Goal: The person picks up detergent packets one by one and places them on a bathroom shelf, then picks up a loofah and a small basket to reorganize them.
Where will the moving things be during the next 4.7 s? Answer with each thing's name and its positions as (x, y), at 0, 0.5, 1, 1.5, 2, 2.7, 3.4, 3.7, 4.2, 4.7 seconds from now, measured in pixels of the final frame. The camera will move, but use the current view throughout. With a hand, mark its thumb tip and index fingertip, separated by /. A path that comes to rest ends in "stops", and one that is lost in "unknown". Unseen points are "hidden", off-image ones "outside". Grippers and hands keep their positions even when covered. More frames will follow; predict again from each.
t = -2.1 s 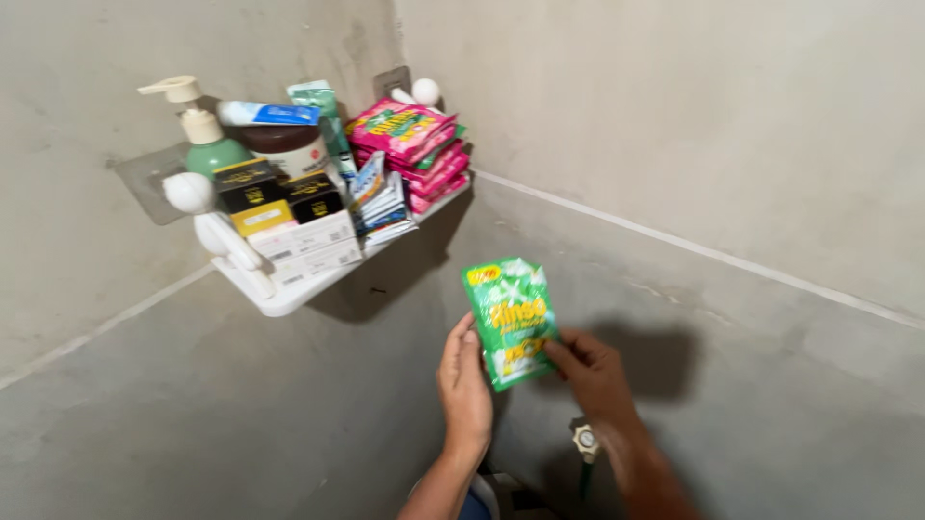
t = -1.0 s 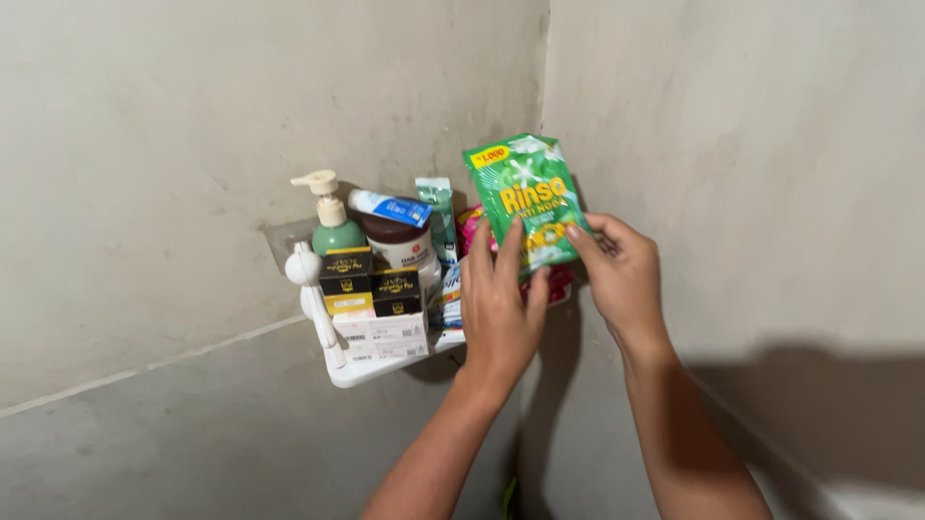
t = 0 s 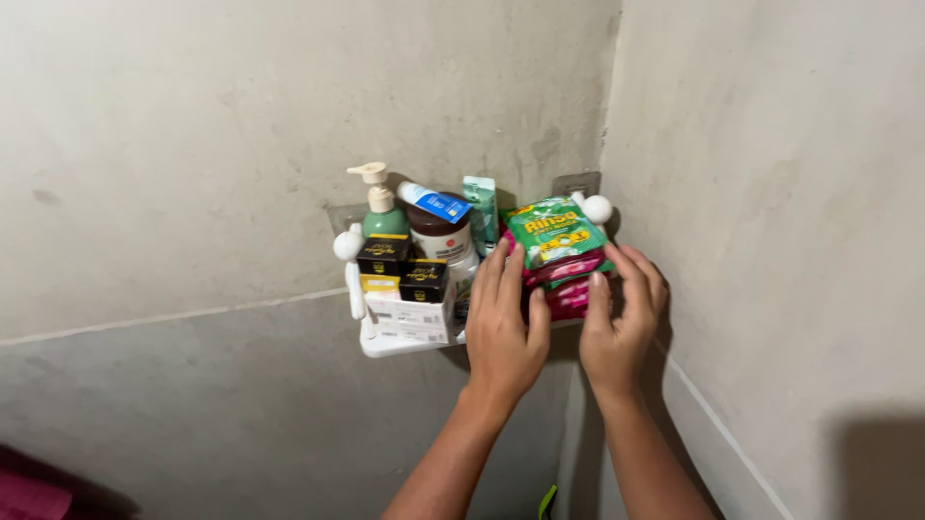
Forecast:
left hand: (535, 292)/(517, 248) (372, 431)/(366, 399) outside outside unknown
right hand: (597, 272)/(610, 246) (475, 381)/(475, 363) (187, 497)/(176, 461) outside outside outside unknown

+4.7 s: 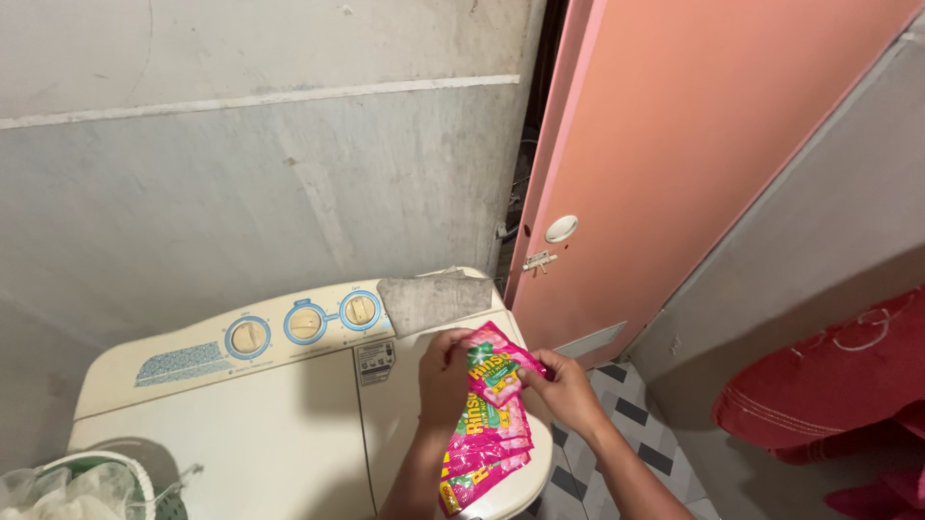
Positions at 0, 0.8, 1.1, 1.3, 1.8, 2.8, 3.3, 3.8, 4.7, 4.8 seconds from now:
pink Rinso detergent packet: (499, 363) (497, 354) (520, 374) (553, 388) outside outside outside hidden hidden hidden
left hand: (464, 342)/(471, 336) (465, 331)/(488, 325) (485, 331)/(516, 341) (520, 340)/(550, 356) (757, 514)/outside outside outside unknown
right hand: (518, 369)/(515, 366) (537, 357)/(529, 368) (543, 386)/(530, 385) (592, 406)/(566, 404) outside outside outside unknown

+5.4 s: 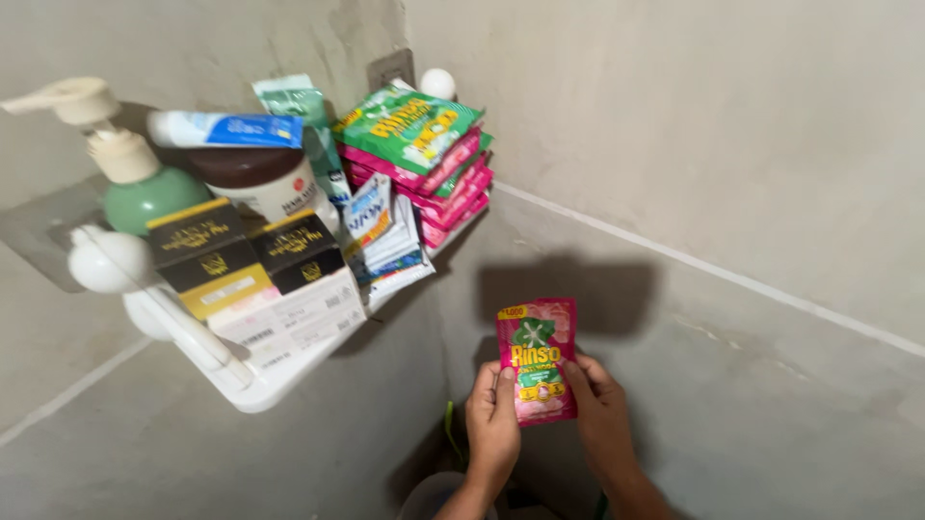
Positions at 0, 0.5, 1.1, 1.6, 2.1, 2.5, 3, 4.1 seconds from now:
pink Rinso detergent packet: (536, 361) (522, 326) (494, 257) (431, 114) (388, 143) (396, 149) (396, 149) hidden
left hand: (506, 370)/(522, 371) (495, 343)/(508, 343) (506, 333)/(480, 302) (457, 207)/(446, 173) (419, 187)/(410, 172) (435, 238)/(417, 205) outside unknown
right hand: (571, 366)/(557, 356) (554, 322)/(540, 315) (527, 250)/(514, 243) (478, 107)/(466, 103) (417, 121)/(415, 119) (478, 153)/(475, 128) (287, 446)/(261, 436) unknown

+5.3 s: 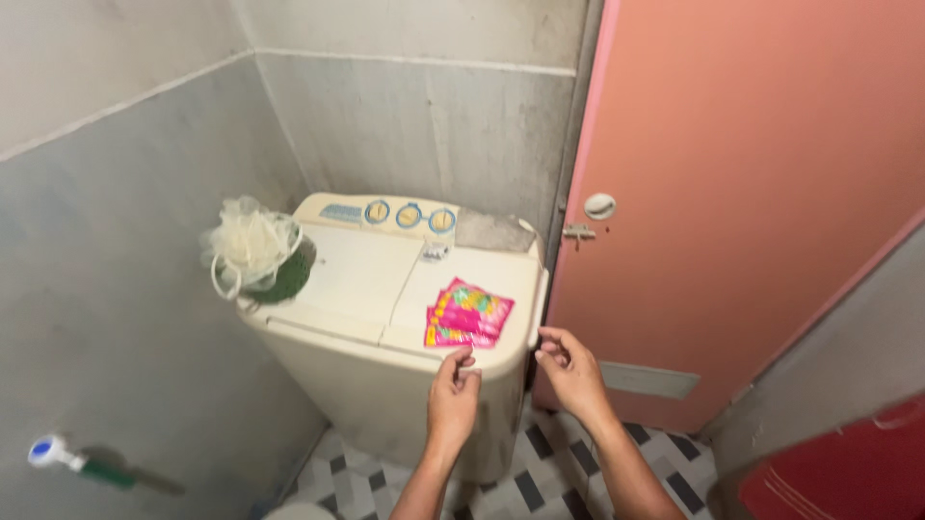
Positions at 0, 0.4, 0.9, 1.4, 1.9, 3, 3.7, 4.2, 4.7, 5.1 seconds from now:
pink Rinso detergent packet: (477, 306) (488, 301) (487, 303) (488, 305) (503, 298) outside outside outside hidden hidden
left hand: (475, 370)/(469, 351) (464, 316)/(453, 296) (465, 294)/(455, 278) (468, 279)/(468, 277) (482, 270)/(487, 271) outside outside unknown
right hand: (538, 352)/(540, 330) (498, 318)/(507, 293) (491, 316)/(507, 296) (490, 318)/(506, 299) (503, 316)/(536, 287) outside outside outside unknown

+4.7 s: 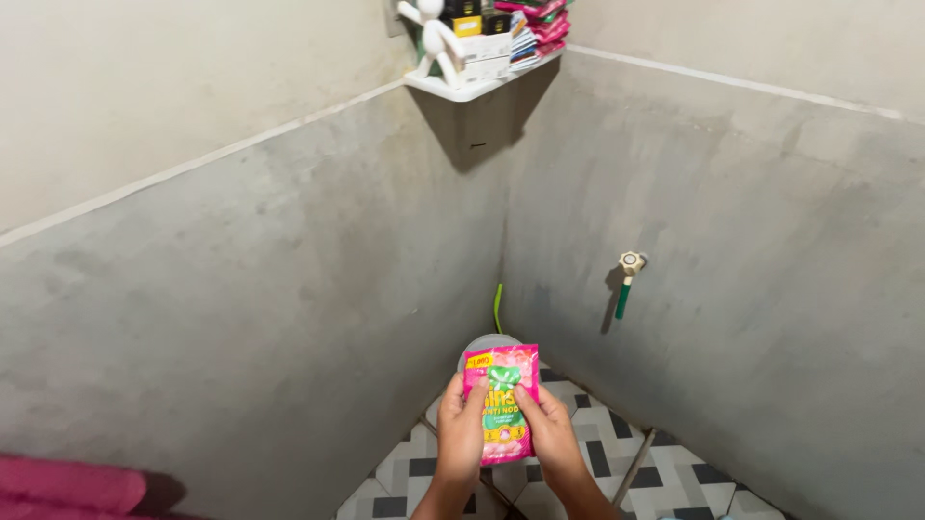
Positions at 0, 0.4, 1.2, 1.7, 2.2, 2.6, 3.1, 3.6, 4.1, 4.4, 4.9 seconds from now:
pink Rinso detergent packet: (500, 403) (560, 291) (574, 155) (545, 76) outside (494, 3) outside outside hidden hidden hidden
left hand: (482, 378)/(491, 373) (535, 268)/(548, 271) (564, 159)/(557, 152) (563, 120)/(527, 96) (534, 28)/outside (496, 26)/(486, 16) (513, 31)/(499, 14) (457, 159)/(442, 150) (377, 291)/(347, 292) (325, 459)/(285, 474) outside
right hand: (519, 388)/(503, 382) (583, 310)/(570, 310) (600, 174)/(591, 172) (576, 91)/(568, 90) (543, 19)/(536, 17) (515, 6)/(512, 4) (536, 17)/(536, 1) (493, 115)/(487, 103) (383, 234)/(361, 221) (317, 376)/(277, 369) outside

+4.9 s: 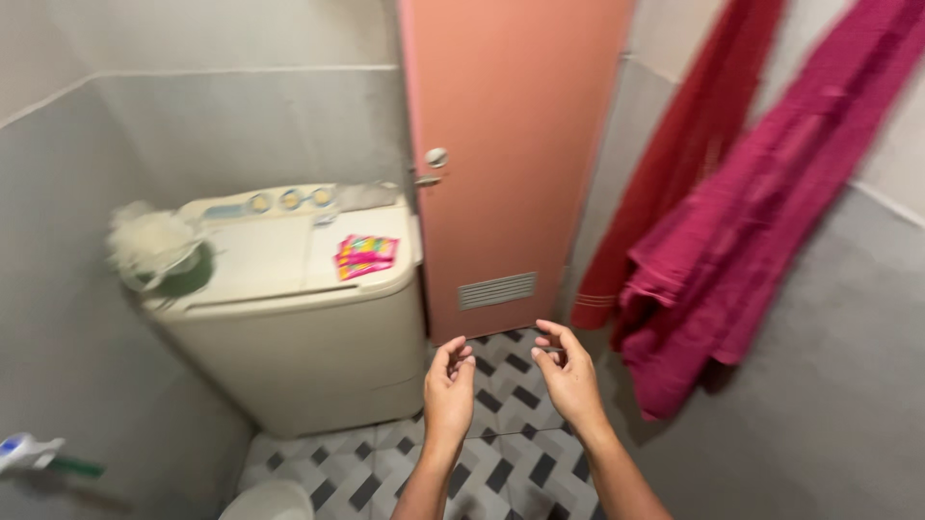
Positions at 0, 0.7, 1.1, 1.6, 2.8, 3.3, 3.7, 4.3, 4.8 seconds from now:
pink Rinso detergent packet: (369, 250) (369, 250) (369, 250) (369, 250) (381, 246) (390, 238) (424, 230) (556, 271) (679, 407)
left hand: (469, 359)/(464, 341) (387, 281)/(377, 274) (396, 261)/(386, 256) (375, 240)/(360, 233) (356, 235)/(346, 228) (358, 213)/(355, 202) (394, 200)/(395, 187) (540, 267)/(544, 259) (662, 391)/(670, 386)
right hand: (533, 352)/(537, 323) (424, 261)/(419, 243) (426, 246)/(422, 232) (404, 240)/(403, 225) (389, 242)/(395, 229) (402, 239)/(414, 230) (432, 225)/(438, 221) (564, 278)/(574, 275) (695, 452)/(690, 441)

